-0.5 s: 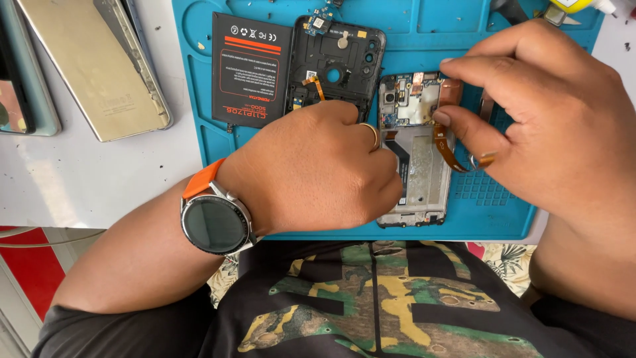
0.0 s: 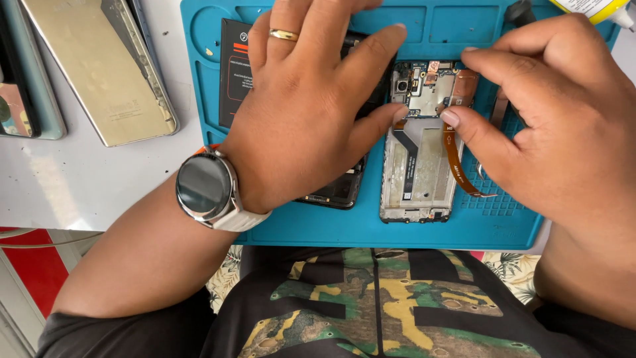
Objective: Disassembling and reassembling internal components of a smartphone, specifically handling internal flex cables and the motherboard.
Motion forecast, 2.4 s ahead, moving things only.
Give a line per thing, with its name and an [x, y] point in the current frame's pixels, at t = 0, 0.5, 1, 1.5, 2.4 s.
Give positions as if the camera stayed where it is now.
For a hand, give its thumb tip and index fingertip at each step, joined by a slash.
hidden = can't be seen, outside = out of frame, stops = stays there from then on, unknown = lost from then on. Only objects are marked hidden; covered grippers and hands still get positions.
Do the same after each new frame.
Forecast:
left hand: [403, 106]/[396, 37] [398, 109]/[398, 72] [392, 113]/[407, 66] [393, 109]/[405, 69] [397, 101]/[410, 76]
right hand: [448, 108]/[476, 49] [461, 107]/[476, 59] [462, 92]/[469, 60] [464, 96]/[471, 59] [463, 99]/[462, 62]

